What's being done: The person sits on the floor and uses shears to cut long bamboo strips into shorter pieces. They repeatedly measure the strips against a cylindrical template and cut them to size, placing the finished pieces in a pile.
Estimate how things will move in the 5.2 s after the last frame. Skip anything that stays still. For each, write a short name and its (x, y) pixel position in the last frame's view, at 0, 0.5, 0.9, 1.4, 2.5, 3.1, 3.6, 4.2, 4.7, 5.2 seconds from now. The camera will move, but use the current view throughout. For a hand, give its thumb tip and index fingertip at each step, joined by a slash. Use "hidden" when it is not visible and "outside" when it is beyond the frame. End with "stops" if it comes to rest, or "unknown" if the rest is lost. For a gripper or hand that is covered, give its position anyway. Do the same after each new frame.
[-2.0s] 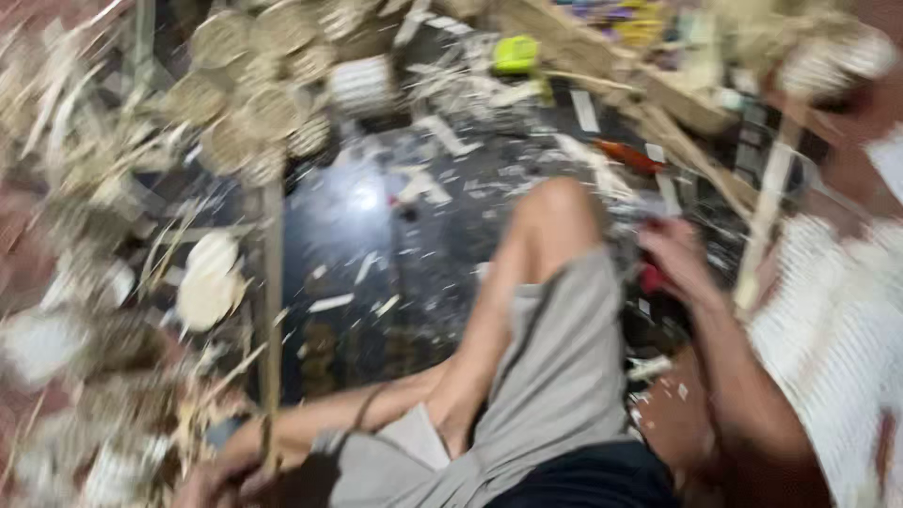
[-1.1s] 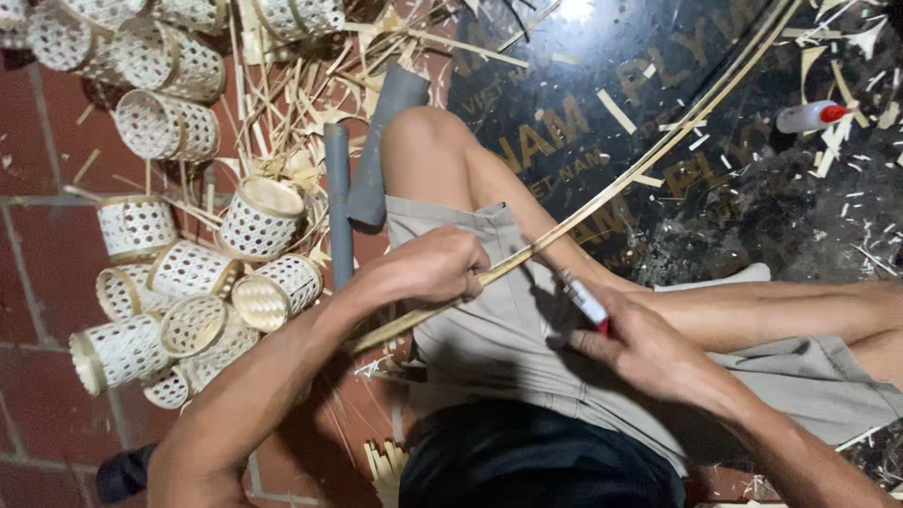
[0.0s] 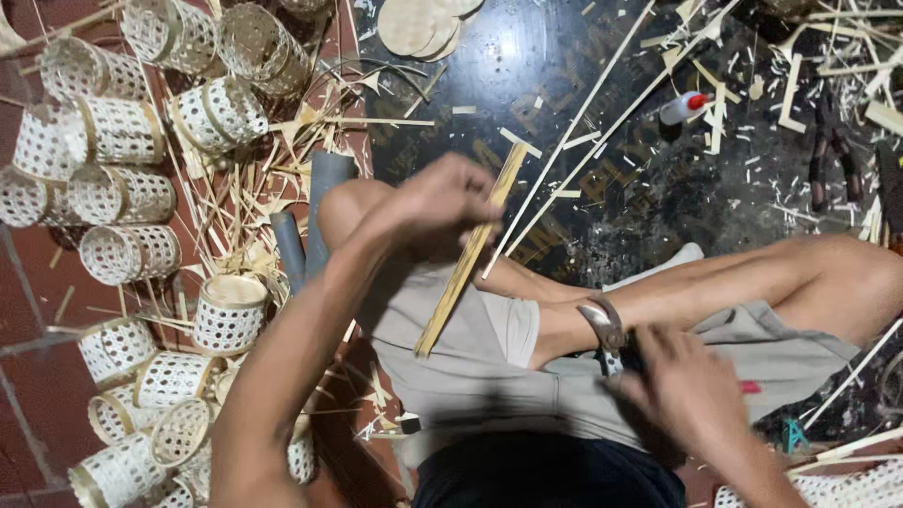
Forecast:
red-handled pruning shears: (624, 363) (610, 349) (610, 349) (610, 349) (610, 349) (610, 349) (610, 349) (619, 351) (669, 266) (571, 186)
short bamboo measuring strip: (471, 251) (498, 137) (511, 127) (501, 147) (643, 170) (641, 171) (643, 171) (526, 138) (374, 190) (423, 177)
pair of long bamboo strips: (586, 141) (614, 128) (594, 125) (604, 135) (685, 50) (699, 49) (720, 59) (545, 16) (525, 90) (548, 125)
left hand: (501, 212)/(491, 224) (529, 83)/(521, 90) (543, 83)/(536, 87) (535, 81)/(527, 88) (635, 173)/(660, 147) (638, 180)/(665, 158) (648, 181)/(667, 163) (544, 58)/(551, 63) (415, 181)/(425, 166) (433, 181)/(444, 178)
right hand: (622, 366)/(647, 319) (593, 144)/(600, 157) (565, 139)/(566, 152) (575, 148)/(567, 157) (610, 184)/(601, 175) (620, 197)/(614, 189) (613, 197)/(610, 185) (613, 396)/(643, 329) (651, 318)/(657, 256) (565, 225)/(572, 161)

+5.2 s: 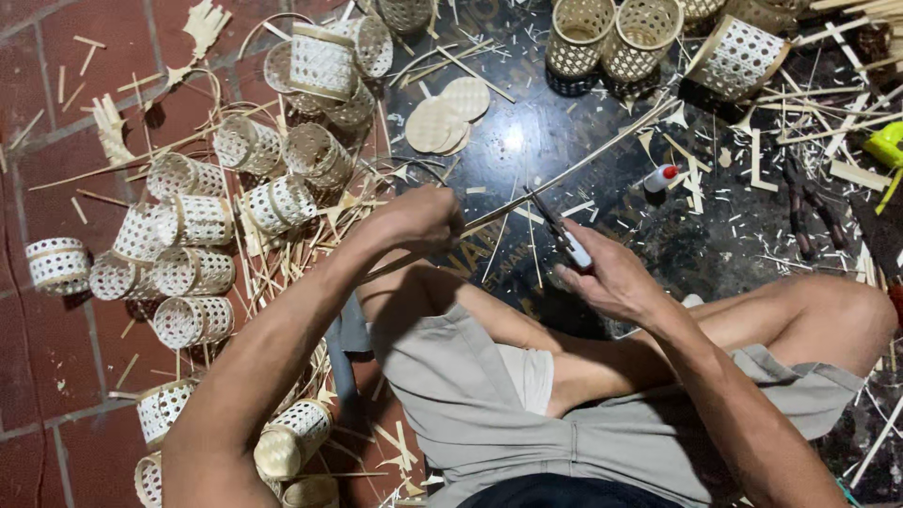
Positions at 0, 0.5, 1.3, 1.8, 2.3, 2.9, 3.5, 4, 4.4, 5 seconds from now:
red-handled pruning shears: (570, 244) (586, 250) (571, 253) (624, 232) (641, 277) (657, 251) stops
short bamboo measuring strip: (437, 237) (452, 230) (451, 248) (485, 132) (503, 192) (505, 206) (511, 224) (540, 216) (560, 196) (560, 224)
pair of long bamboo strips: (536, 190) (544, 178) (549, 200) (494, 121) (515, 211) (529, 217) (529, 217) hidden hidden hidden
pair of long bamboo strips: hidden hidden hidden hidden hidden outside outside outside (603, 121) (542, 76)
left hand: (445, 240)/(455, 237) (458, 230)/(467, 223) (462, 247)/(466, 247) (479, 158)/(480, 159) (524, 188)/(513, 193) (521, 190)/(515, 202) (520, 194)/(522, 201) (572, 185)/(574, 170) (565, 209)/(574, 186) (562, 228)/(571, 215)
right hand: (558, 272)/(560, 218) (570, 269)/(576, 223) (563, 275)/(569, 229) (629, 256)/(641, 205) (677, 269)/(685, 247) outside outside outside (572, 235)/(566, 226) (571, 245)/(557, 242)

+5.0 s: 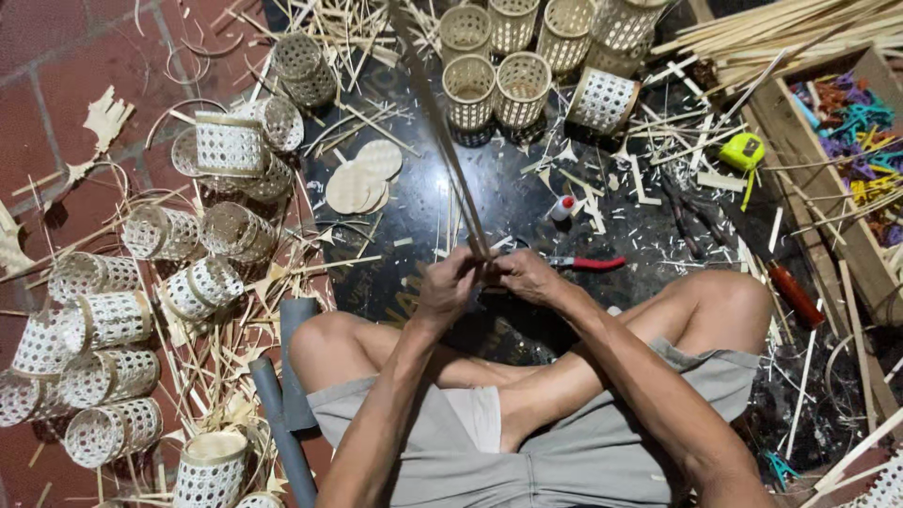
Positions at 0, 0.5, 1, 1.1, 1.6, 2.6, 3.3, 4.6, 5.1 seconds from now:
red-handled pruning shears: (562, 264) (562, 264) (562, 264) (562, 264) (562, 264) (562, 264) (557, 283) (537, 261) (537, 258)
short bamboo measuring strip: (477, 261) (479, 263) (488, 257) (491, 256) (498, 257) (493, 252) (430, 270) (389, 289) (392, 286)
pair of long bamboo strips: (437, 134) (401, 109) (445, 89) (463, 91) (485, 75) outside (381, 26) (449, 95) (487, 106)
left hand: (480, 264)/(485, 251) (483, 270)/(489, 259) (486, 268)/(492, 257) (489, 272)/(494, 259) (496, 272)/(501, 261) (491, 267)/(497, 257) (425, 226)/(432, 228) (410, 255)/(405, 262) (417, 253)/(413, 263)
right hand: (495, 278)/(482, 277) (489, 283)/(482, 280) (491, 281)/(489, 277) (494, 281)/(494, 279) (494, 282)/(491, 281) (491, 292)/(482, 283) (561, 299)/(559, 250) (538, 280)/(536, 240) (536, 280)/(536, 233)

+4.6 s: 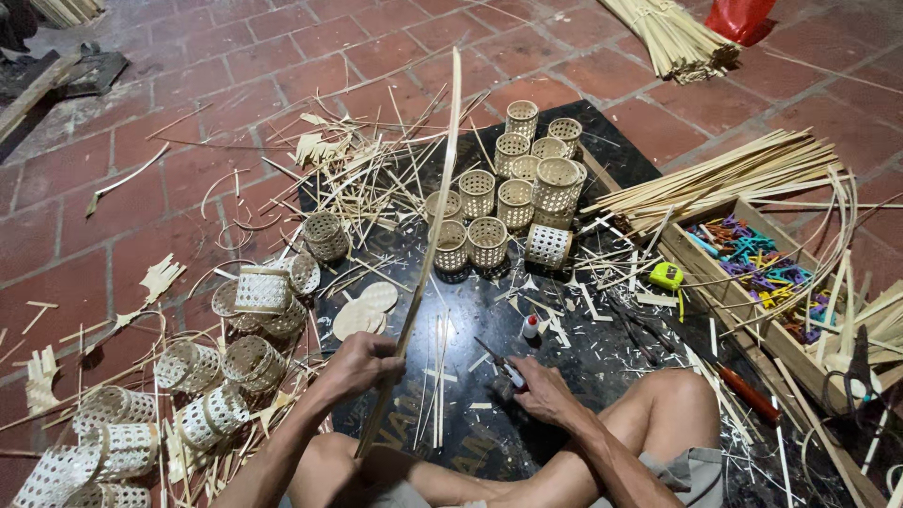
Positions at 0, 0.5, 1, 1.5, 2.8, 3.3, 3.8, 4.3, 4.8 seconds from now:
red-handled pruning shears: (512, 374) (512, 371) (514, 371) (516, 363) (502, 367) (501, 374) (502, 406) (496, 411) (496, 411)
short bamboo measuring strip: (384, 395) (387, 394) (395, 389) (418, 371) (414, 375) (419, 374) (415, 331) (433, 360) (421, 368)
pair of long bamboo strips: (430, 247) (458, 253) (485, 259) (512, 277) (527, 307) (525, 306) (569, 280) stops
left hand: (402, 364)/(398, 371) (407, 364)/(405, 373) (419, 365)/(419, 367) (425, 365)/(430, 372) (421, 365)/(419, 371) (415, 379)/(412, 386) (404, 358)/(404, 358) (436, 355)/(430, 354) (429, 347)/(425, 351)
right hand: (516, 391)/(510, 355) (514, 392)/(509, 349) (510, 392)/(506, 347) (510, 386)/(508, 344) (497, 386)/(497, 352) (494, 390)/(496, 369) (509, 419)/(500, 379) (582, 306)/(588, 307) (572, 278)/(584, 288)

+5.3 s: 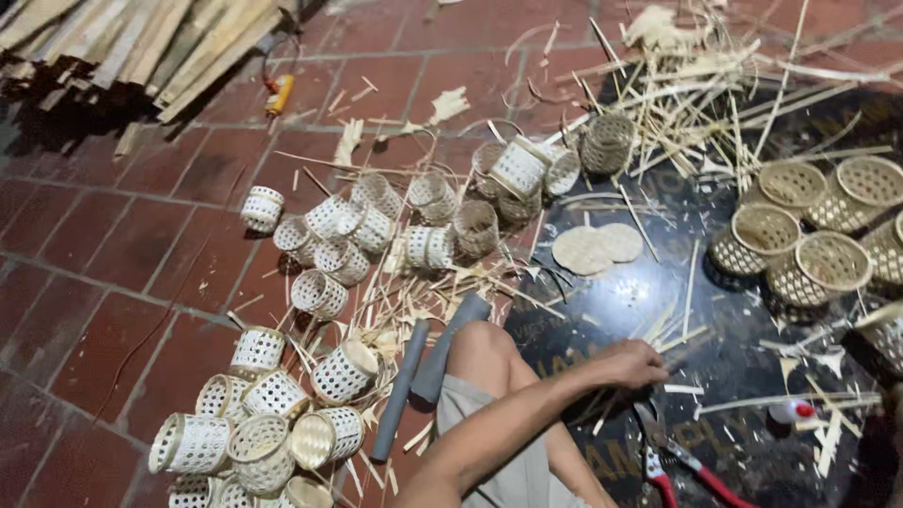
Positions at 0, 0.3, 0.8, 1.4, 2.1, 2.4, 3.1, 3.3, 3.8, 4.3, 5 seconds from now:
red-handled pruning shears: (669, 460) (669, 460) (669, 460) (669, 460) (669, 460) (669, 460) (669, 460) (669, 460) (669, 460) (672, 492) (717, 458)
short bamboo measuring strip: (660, 350) (658, 344) (674, 370) (700, 411) (704, 358) (721, 360) (703, 406) (701, 401) (710, 395) (668, 318) (617, 358)
pair of long bamboo strips: (790, 399) (797, 392) outside outside (789, 399) (775, 333) (771, 323) (767, 312) (804, 318) (751, 295) (732, 381)
left hand: (667, 374)/(664, 370) (658, 361)/(653, 362) (652, 359)/(651, 359) (689, 427)/(689, 428) (710, 375)/(721, 366) (723, 390)/(730, 384) (707, 406)/(718, 400) (693, 404)/(703, 397) (719, 398)/(732, 396) (696, 317)/(697, 318) (620, 356)/(623, 364)
right hand: (853, 394)/(869, 411) (855, 391)/(867, 402) outside outside (742, 411)/(750, 407) (726, 407)/(728, 396) (698, 424)/(695, 404) (694, 425)/(689, 403) (674, 431)/(667, 414) (644, 501)/(688, 444) (688, 462)/(700, 440)

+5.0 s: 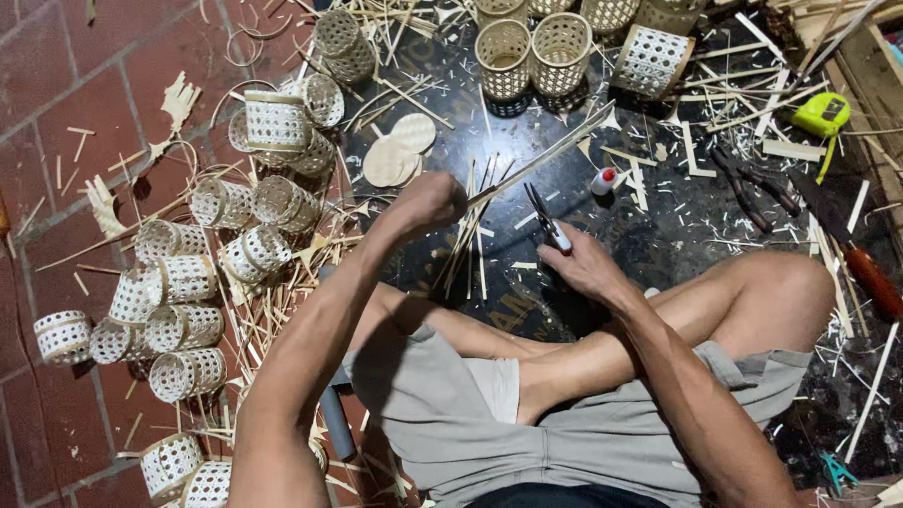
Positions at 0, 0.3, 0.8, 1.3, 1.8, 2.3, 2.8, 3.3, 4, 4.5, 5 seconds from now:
red-handled pruning shears: (555, 233) (543, 235) (552, 228) (570, 268) (572, 260) (587, 271) stops
short bamboo measuring strip: (449, 214) (457, 220) (455, 225) (472, 210) (443, 225) (437, 252) (474, 282) (478, 281) (497, 278) (516, 192) (475, 225)
pair of long bamboo strips: (529, 169) (542, 182) (484, 207) (474, 222) (475, 222) (475, 222) (475, 222) (475, 222) (475, 222) hidden hidden
pair of long bamboo strips: hidden hidden hidden hidden hidden hidden outside outside outside (531, 133) (476, 137)
left hand: (450, 211)/(457, 216) (470, 216)/(479, 217) (475, 212)/(480, 213) (483, 181)/(478, 183) (456, 172)/(451, 183) (413, 204)/(423, 203) (457, 238)/(467, 239) (463, 237)/(472, 240) (482, 230)/(491, 232) (517, 188)/(528, 179) (484, 212)/(493, 198)
right hand: (542, 251)/(544, 229) (532, 252)/(537, 225) (539, 239)/(554, 226) (556, 283)/(572, 238) (545, 243)/(547, 241) (760, 159)/(759, 152) outside outside (865, 117)/(869, 124) (525, 255)/(521, 248) (504, 266)/(500, 262)

